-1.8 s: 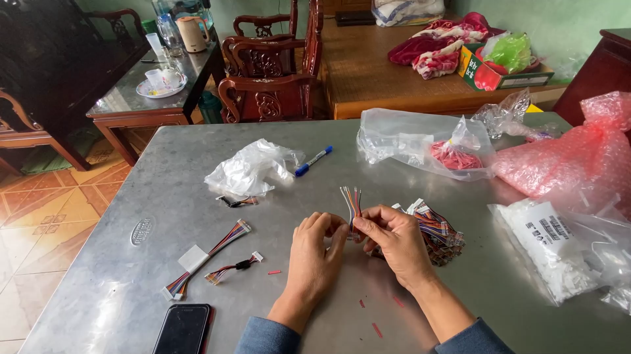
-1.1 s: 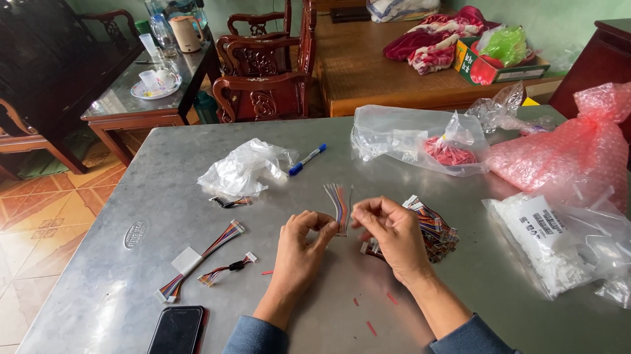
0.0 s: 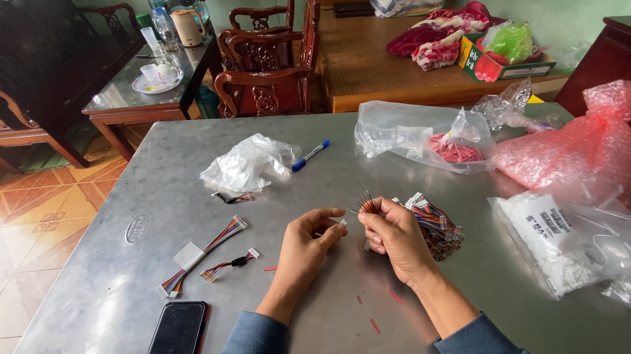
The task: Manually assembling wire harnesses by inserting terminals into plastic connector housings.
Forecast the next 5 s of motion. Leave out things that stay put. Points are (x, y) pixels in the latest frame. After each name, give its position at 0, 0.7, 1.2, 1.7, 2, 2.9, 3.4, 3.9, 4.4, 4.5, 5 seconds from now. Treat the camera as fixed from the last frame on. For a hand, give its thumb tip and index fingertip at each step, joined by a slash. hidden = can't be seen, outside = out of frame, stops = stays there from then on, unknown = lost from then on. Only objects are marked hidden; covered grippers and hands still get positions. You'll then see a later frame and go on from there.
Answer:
right hand: (361, 216)/(365, 218) (353, 225)/(357, 223) (350, 226)/(354, 226) (349, 229)/(352, 228) (349, 231)/(352, 229) (348, 227)/(350, 227) (351, 229)/(356, 228) (350, 233)/(353, 230) (343, 232)/(347, 226) (345, 232)/(347, 226) (348, 227)/(351, 224)

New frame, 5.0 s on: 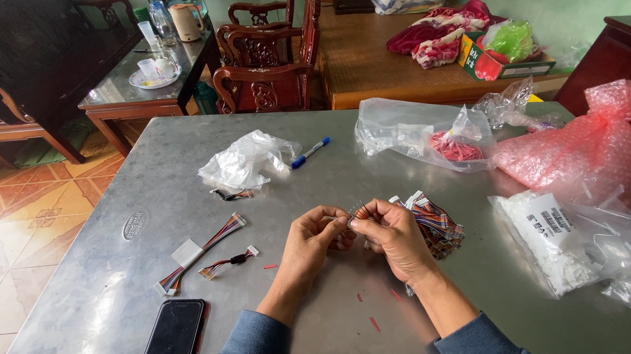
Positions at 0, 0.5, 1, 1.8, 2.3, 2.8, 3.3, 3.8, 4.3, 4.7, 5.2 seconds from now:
right hand: (348, 224)/(351, 221) (353, 230)/(356, 226) (354, 232)/(358, 229) (352, 232)/(355, 229) (350, 232)/(349, 225) (352, 225)/(355, 221) (355, 226)/(362, 230) (354, 228)/(361, 230) (351, 229)/(358, 232) (349, 232)/(353, 229) (359, 226)/(365, 228)

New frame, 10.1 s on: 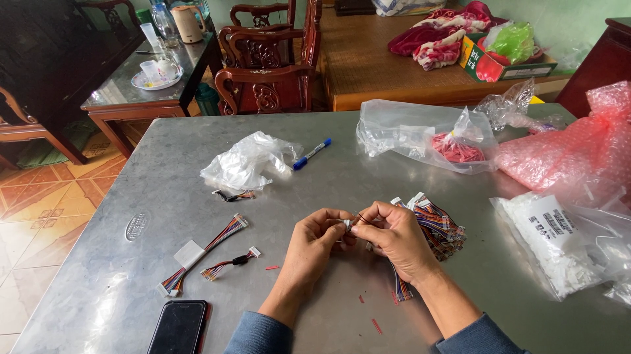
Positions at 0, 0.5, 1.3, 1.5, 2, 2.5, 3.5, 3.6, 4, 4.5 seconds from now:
multicolored wire harness: (363, 221) (363, 223) (364, 223) (363, 223) (362, 224) (361, 224) (365, 232) stops

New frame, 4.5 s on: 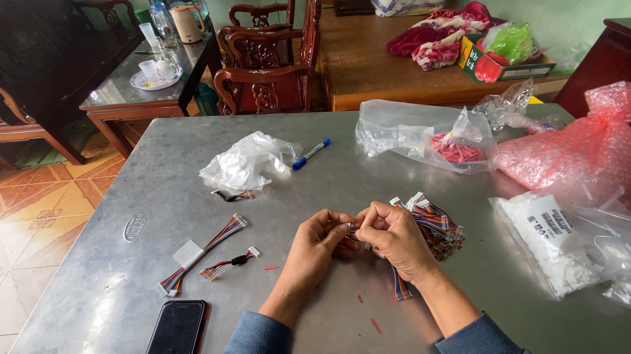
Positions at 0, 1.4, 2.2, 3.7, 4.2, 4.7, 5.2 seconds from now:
multicolored wire harness: (363, 235) (395, 269) hidden hidden hidden hidden hidden
pile of wire harnesses: (434, 228) (410, 232) (367, 249) (359, 247) (368, 254) (328, 260) (350, 241)
left hand: (346, 225)/(354, 227) (345, 229)/(346, 217) (359, 229)/(350, 203) outside outside (271, 313)/(269, 271) (338, 241)/(339, 210)
right hand: (357, 234)/(368, 237) (401, 214)/(405, 222) (362, 272)/(365, 213) (369, 253)/(363, 234) (370, 258)/(370, 235) (337, 261)/(345, 220) (360, 243)/(354, 213)

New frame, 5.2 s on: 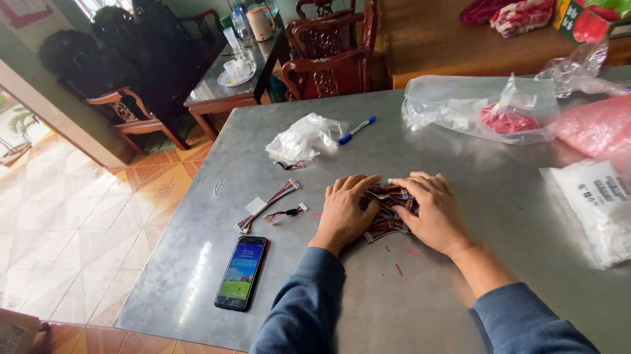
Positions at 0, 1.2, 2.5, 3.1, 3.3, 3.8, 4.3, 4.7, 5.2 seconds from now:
pile of wire harnesses: (388, 206) (385, 209) (381, 205) (383, 195) (382, 193) (380, 189) (379, 193) (379, 188) (385, 184)
left hand: (377, 207)/(380, 179) (369, 199)/(372, 179) (359, 190)/(364, 181) (370, 211)/(376, 186) (363, 200)/(374, 185) (360, 196)/(375, 186) (374, 225)/(358, 203) (355, 217)/(361, 201) (343, 199)/(351, 190)
right hand: (398, 210)/(394, 183) (405, 180)/(403, 170) (379, 236)/(386, 177) (384, 209)/(384, 184) (388, 206)/(386, 184) (390, 197)/(383, 171) (383, 215)/(381, 176) (389, 202)/(384, 186) (391, 194)/(410, 161)

